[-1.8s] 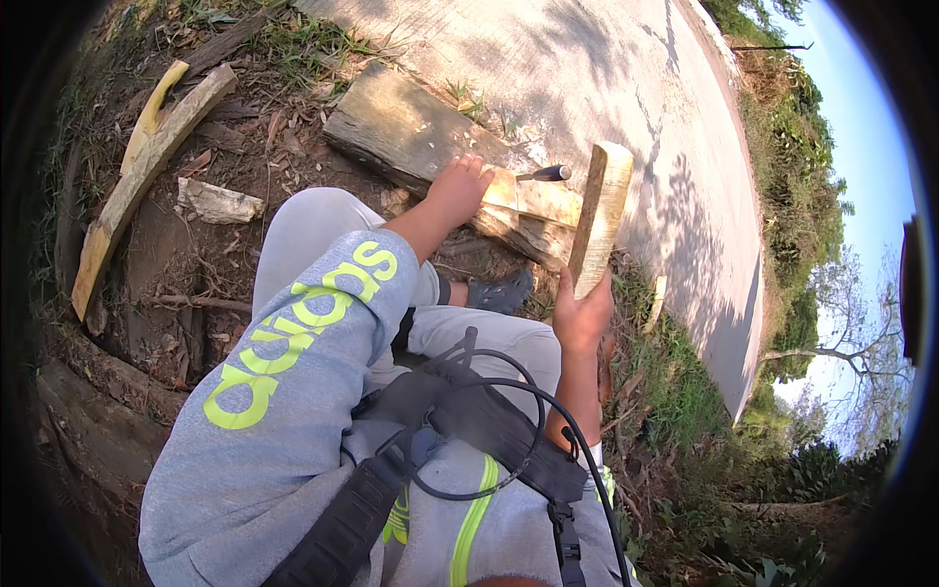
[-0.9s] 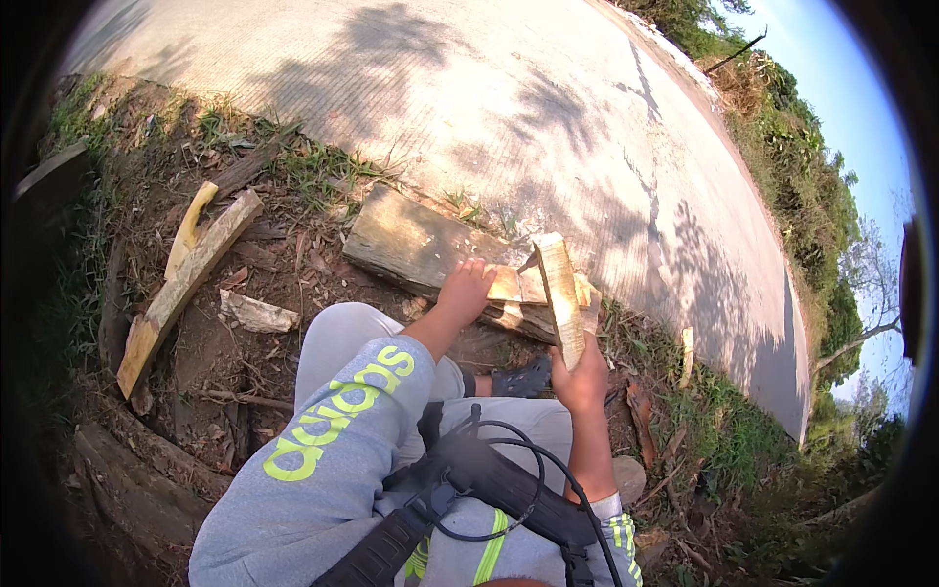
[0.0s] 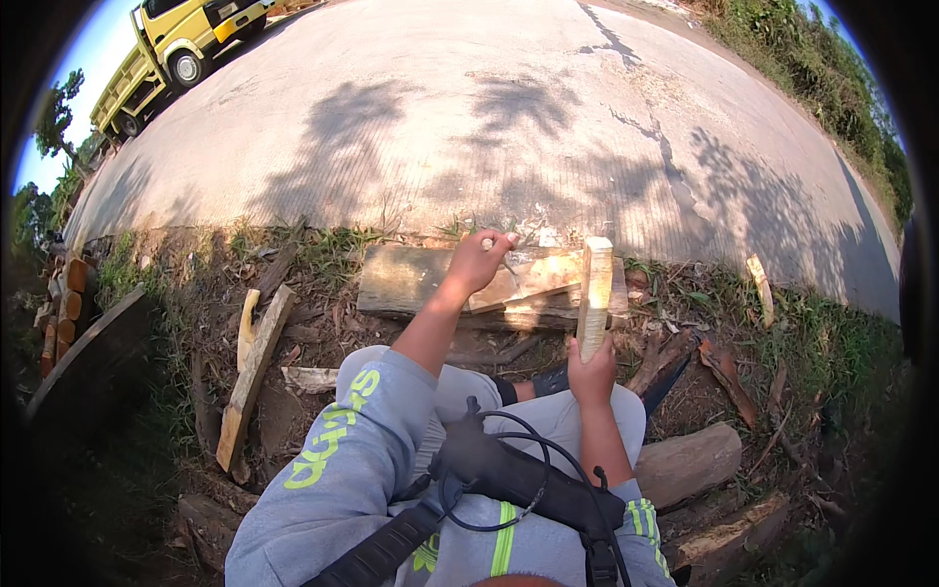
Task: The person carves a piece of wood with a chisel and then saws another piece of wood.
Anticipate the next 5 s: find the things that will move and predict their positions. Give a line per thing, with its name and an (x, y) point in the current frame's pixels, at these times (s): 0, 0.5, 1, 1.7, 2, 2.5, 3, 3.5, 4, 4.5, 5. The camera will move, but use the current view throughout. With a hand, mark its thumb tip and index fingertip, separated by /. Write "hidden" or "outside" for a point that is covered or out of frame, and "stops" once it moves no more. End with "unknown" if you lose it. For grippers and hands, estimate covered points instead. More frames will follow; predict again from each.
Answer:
thick wooden stick mallet: (594, 299) (566, 311) (566, 311) (566, 311) (565, 301) (526, 251) (526, 256) (566, 260) (611, 267) (581, 278) (601, 253)
blue-handled chisel: (497, 254) (474, 225) (507, 249) (514, 252) (514, 262) stops
short pale wood workpiece: (528, 280) (528, 280) (528, 280) (528, 280) (528, 280) (528, 280) (528, 280) (537, 286) (551, 283) stops
left hand: (513, 240)/(508, 248) (468, 183)/(472, 201) (519, 215)/(506, 232) (526, 220)/(516, 237) (529, 239)/(524, 248) (526, 253)/(528, 242) (532, 253)/(529, 248) (510, 317)/(494, 280) (510, 309)/(503, 283) stops
right hand: (575, 340)/(595, 334) (561, 350)/(577, 349) (560, 352)/(576, 350) (559, 351)/(575, 350) (558, 347)/(573, 342) (536, 317)/(565, 286) (536, 318)/(560, 291) (546, 321)/(572, 294) (565, 327)/(587, 308) (582, 335)/(599, 321) (574, 320)/(598, 306)

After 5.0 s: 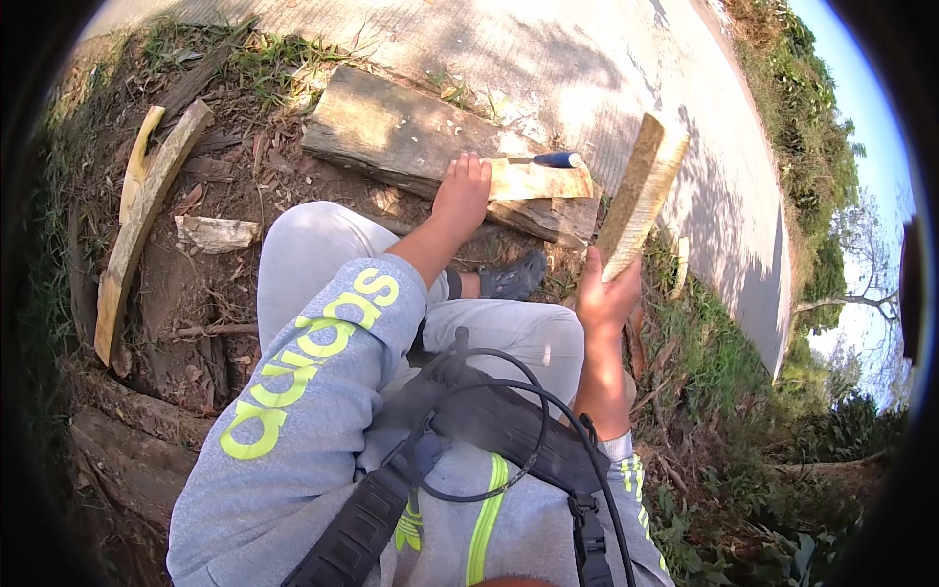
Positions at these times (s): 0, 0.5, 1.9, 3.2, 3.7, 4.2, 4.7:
thick wooden stick mallet: (641, 198) (653, 212) (569, 234) stops
blue-handled chisel: (547, 160) (547, 160) hidden (509, 142) (510, 138) stops
short pale wood workpiece: (531, 181) hidden (499, 170) stops
right hand: (589, 247)/(611, 241) (607, 238)/(619, 235) (548, 244)/(539, 243) stops

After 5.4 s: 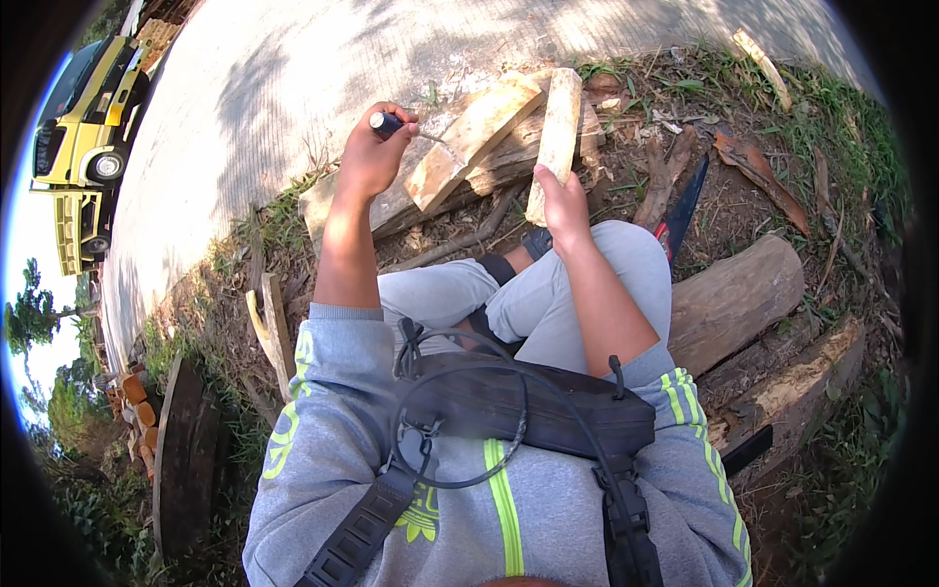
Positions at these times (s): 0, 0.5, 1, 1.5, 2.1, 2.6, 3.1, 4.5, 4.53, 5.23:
thick wooden stick mallet: (555, 145) (539, 74) (411, 118) (429, 93) (444, 93) (450, 80) (532, 54) (528, 151) stops
blue-handled chisel: (401, 128) (424, 119) (429, 116) (435, 113) (431, 114) (436, 115) (437, 113) (452, 205) (454, 204) (414, 173)
short pale wood workpiece: (472, 142) (472, 142) (472, 142) (472, 142) (472, 142) (472, 142) (487, 129) (473, 139) stops
left hand: (412, 126)/(406, 120) (434, 115)/(427, 109) (429, 121)/(427, 105) (442, 121)/(433, 114) (437, 122)/(432, 116) (439, 121)/(436, 115) (457, 192)/(429, 162) (455, 216)/(445, 217) (457, 215)/(445, 210) (437, 176)/(421, 160)
right hand: (538, 167)/(540, 167) (518, 152)/(533, 133) (453, 176)/(468, 132) (462, 168)/(490, 117) (470, 159)/(505, 114) (460, 167)/(493, 122) (512, 110)/(537, 102) (519, 182)/(527, 186) (519, 181)/(526, 186) (511, 183)/(523, 188)

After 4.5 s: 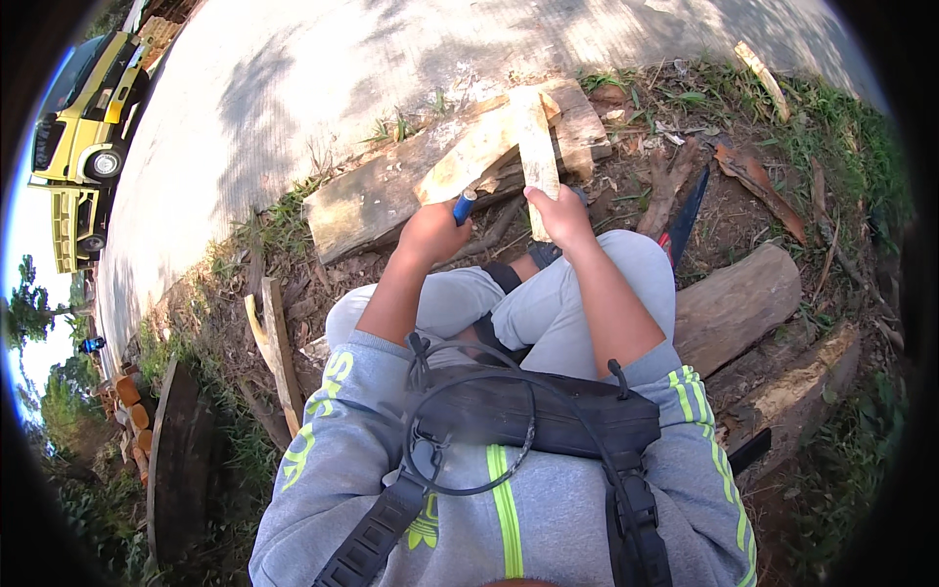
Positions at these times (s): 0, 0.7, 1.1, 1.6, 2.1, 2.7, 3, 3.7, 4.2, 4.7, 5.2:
blue-handled chisel: (461, 211) (422, 180) (403, 129) (403, 127) (405, 123) (392, 116) (397, 109) (367, 165) (380, 139) (391, 130) (410, 117)
left hand: (465, 223)/(453, 217) (447, 183)/(431, 167) (421, 111)/(423, 121) (412, 102)/(414, 115) (414, 98)/(415, 109) (405, 89)/(407, 105) (404, 86)/(411, 105) (343, 159)/(365, 157) (379, 119)/(387, 126) (394, 107)/(395, 115) (418, 91)/(415, 103)

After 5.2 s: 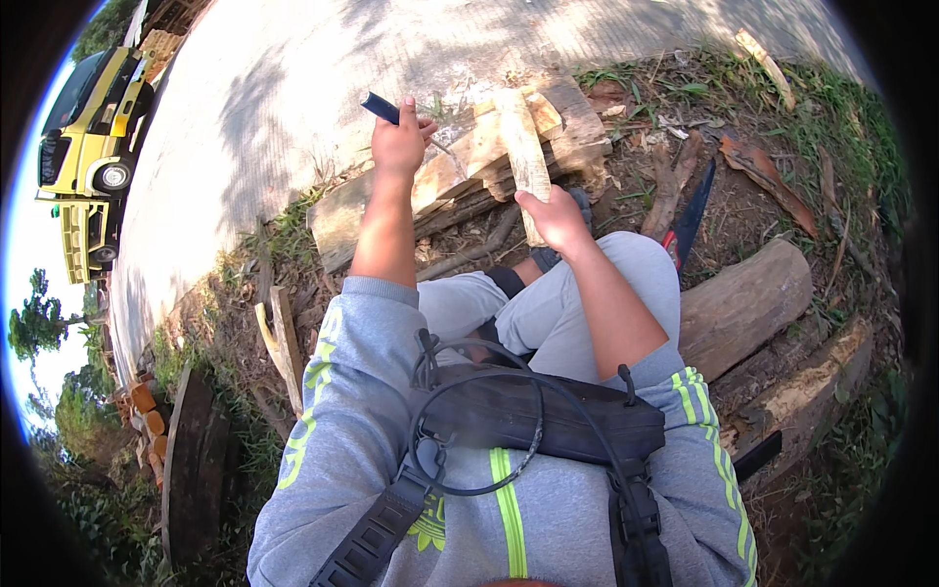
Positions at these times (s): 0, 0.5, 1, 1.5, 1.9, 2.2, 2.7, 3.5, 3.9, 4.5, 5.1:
thick wooden stick mallet: (525, 160) (498, 79) (420, 129) (429, 128) (525, 57) (476, 142) (488, 113) (532, 164) (475, 151) (534, 169) (523, 168)
blue-handled chisel: (406, 123) (424, 110) (426, 118) (428, 125) (424, 117) (418, 128) (419, 135) (393, 208) (391, 209) (395, 177) (406, 139)
left hand: (410, 98)/(409, 109) (438, 94)/(422, 111) (438, 123)/(434, 112) (435, 121)/(426, 120) (440, 114)/(426, 122) (432, 122)/(424, 130) (425, 133)/(424, 134) (386, 203)/(393, 199) (393, 203)/(394, 197) (405, 172)/(400, 168) (418, 131)/(405, 156)
right hand: (518, 194)/(524, 200) (492, 156)/(508, 131) (453, 179)/(483, 147) (466, 180)/(494, 141) (510, 107)/(508, 103) (474, 175)/(478, 166) (468, 167)/(476, 160) (538, 210)/(563, 202) (496, 187)/(522, 169) (536, 214)/(559, 209) (526, 209)/(546, 202)

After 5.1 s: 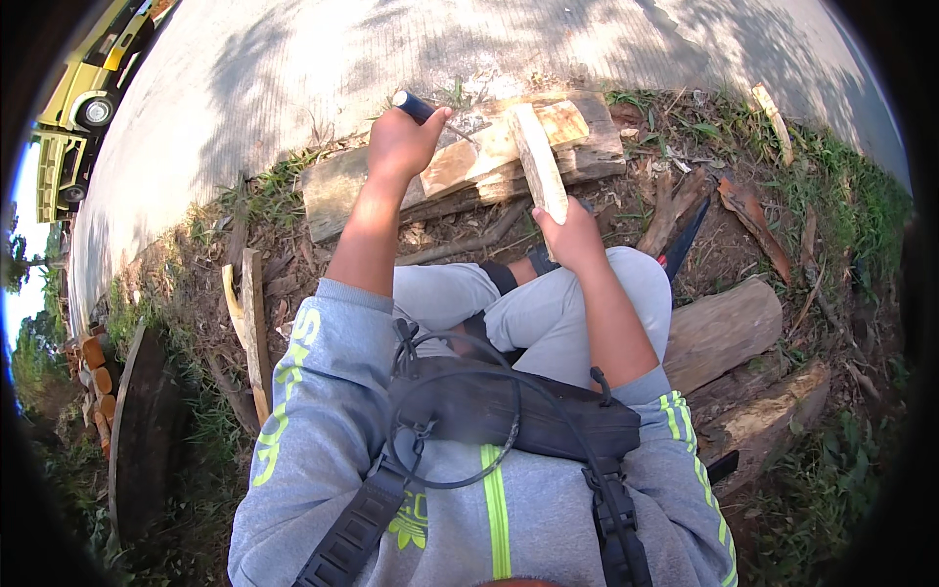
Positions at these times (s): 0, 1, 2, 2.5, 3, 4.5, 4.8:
thick wooden stick mallet: (540, 170) (576, 146) (561, 162) (558, 164) (545, 127) (519, 96) (576, 94)
blue-handled chisel: (431, 117) (444, 98) (410, 128) (437, 111) (458, 100) (475, 110) (475, 110)
left hand: (447, 112)/(425, 134) (452, 101)/(435, 105) (422, 120)/(418, 122) (452, 109)/(435, 119) (467, 103)/(441, 109) (479, 179)/(450, 145) (482, 180)/(455, 145)
right hand: (537, 211)/(553, 208) (558, 192)/(565, 182) (551, 191)/(557, 195) (548, 190)/(556, 195) (530, 170)/(544, 156) (542, 167)/(559, 148) (572, 162)/(583, 159)

